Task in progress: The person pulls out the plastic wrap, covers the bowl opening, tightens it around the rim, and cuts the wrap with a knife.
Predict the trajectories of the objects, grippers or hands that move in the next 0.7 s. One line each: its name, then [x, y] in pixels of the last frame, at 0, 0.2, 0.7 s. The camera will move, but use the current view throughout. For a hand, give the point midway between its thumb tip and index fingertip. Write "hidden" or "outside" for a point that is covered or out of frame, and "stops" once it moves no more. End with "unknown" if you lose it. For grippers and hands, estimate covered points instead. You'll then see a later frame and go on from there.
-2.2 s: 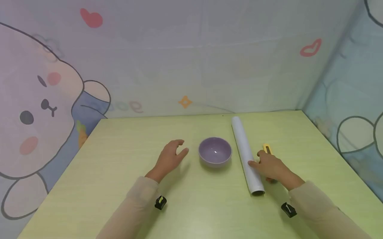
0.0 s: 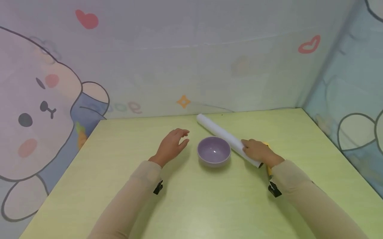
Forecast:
white roll of plastic wrap: [228, 139] [225, 138] [220, 137]

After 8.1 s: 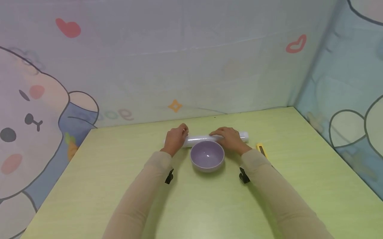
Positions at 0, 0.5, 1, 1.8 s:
right hand: [210, 136] [200, 136] [199, 138] [203, 136]

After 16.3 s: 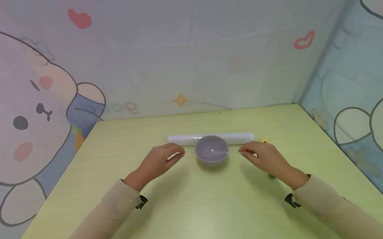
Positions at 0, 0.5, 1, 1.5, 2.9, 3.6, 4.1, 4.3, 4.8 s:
left hand: [183, 153] [184, 168] [186, 162] [186, 158] [200, 157] [205, 154] stops
right hand: [236, 151] [233, 159] [231, 159] [229, 155] [222, 158] [217, 160] [219, 158] [218, 160] [222, 159]

